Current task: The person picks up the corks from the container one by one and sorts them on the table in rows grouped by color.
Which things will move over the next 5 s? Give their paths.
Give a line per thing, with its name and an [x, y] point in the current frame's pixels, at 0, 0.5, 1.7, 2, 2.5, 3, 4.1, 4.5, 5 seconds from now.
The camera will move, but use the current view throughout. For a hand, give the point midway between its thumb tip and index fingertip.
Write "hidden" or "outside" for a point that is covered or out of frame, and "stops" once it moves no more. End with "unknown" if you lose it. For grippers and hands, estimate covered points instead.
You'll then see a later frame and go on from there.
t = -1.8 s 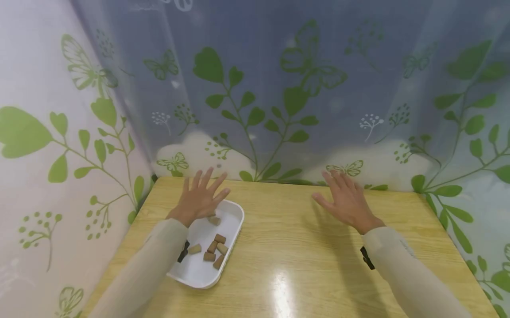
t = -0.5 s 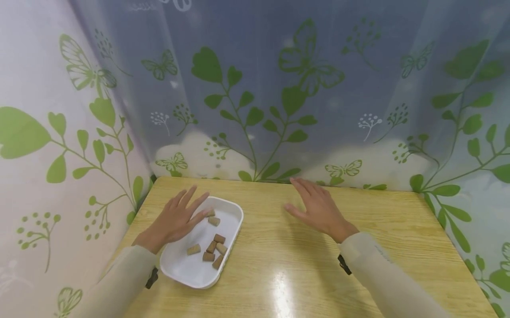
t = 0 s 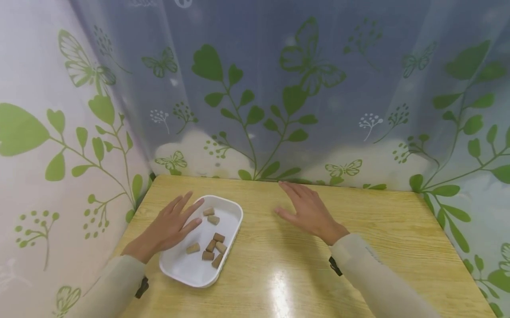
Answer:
left hand: [204, 207] [200, 215] [194, 226] stops
right hand: [277, 194] [267, 199] [236, 223] [229, 228] [218, 235] [216, 235] [211, 239] [207, 245] [206, 250]

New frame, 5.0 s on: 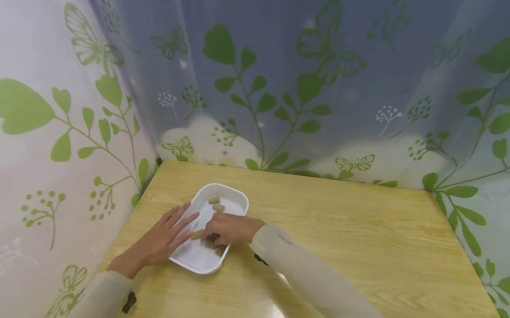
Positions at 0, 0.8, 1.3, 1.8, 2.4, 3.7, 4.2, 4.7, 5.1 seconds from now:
dark brown cork: [210, 244] [209, 244] [208, 241] [210, 232] [227, 218] [274, 210] [285, 213] [288, 214] [289, 214]
right hand: [211, 239] [212, 241] [211, 237] [213, 230] [229, 217] [273, 208] [282, 210] [287, 212] [288, 212]

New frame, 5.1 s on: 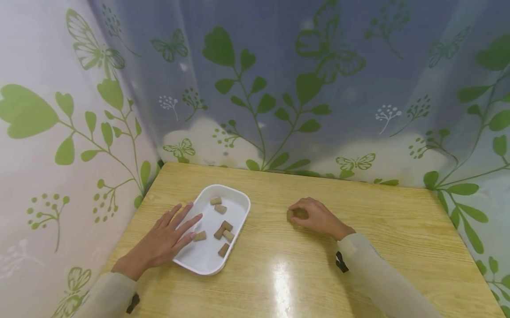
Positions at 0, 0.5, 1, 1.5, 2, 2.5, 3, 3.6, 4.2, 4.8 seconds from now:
right hand: [289, 212] [289, 212] [289, 212] [289, 212] [284, 210] [270, 202] [257, 203] [244, 206] [233, 208] [228, 212]

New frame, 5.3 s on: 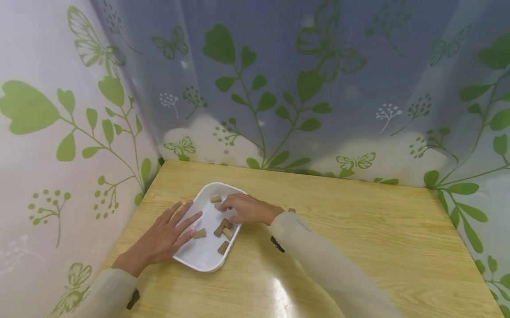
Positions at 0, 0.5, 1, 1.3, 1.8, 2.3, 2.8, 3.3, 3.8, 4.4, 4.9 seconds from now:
dark brown cork: [227, 223] [227, 223] [227, 223] [227, 223] [225, 222] [223, 220] [221, 215] [226, 213] [240, 206] [263, 202] [278, 202]
right hand: [226, 212] [225, 215] [225, 216] [225, 218] [227, 221] [225, 220] [223, 215] [226, 212] [240, 205] [262, 201] [277, 200]

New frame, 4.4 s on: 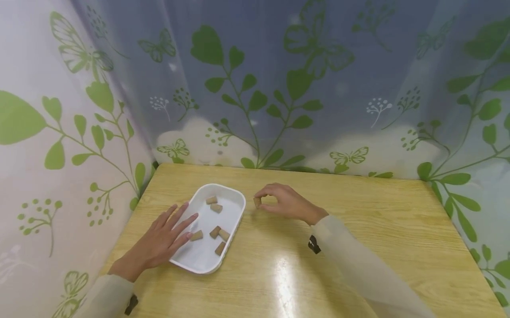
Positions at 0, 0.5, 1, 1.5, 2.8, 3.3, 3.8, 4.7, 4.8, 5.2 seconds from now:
dark brown cork: [257, 201] [272, 201] [288, 202] [295, 206] [300, 213] stops
right hand: [257, 200] [272, 199] [285, 199] [293, 203] [297, 210] stops

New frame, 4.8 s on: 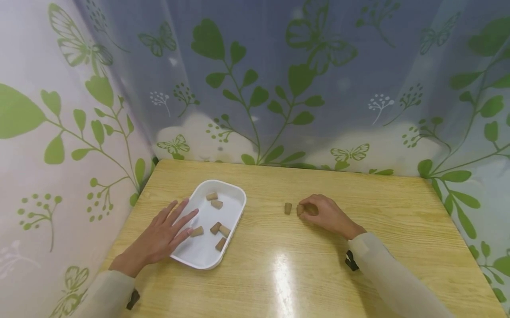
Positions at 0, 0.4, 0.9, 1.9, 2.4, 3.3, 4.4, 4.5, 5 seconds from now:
right hand: [298, 208] [298, 208] [297, 208] [285, 197] [274, 196] [250, 196] [227, 207] [226, 208] [220, 214]

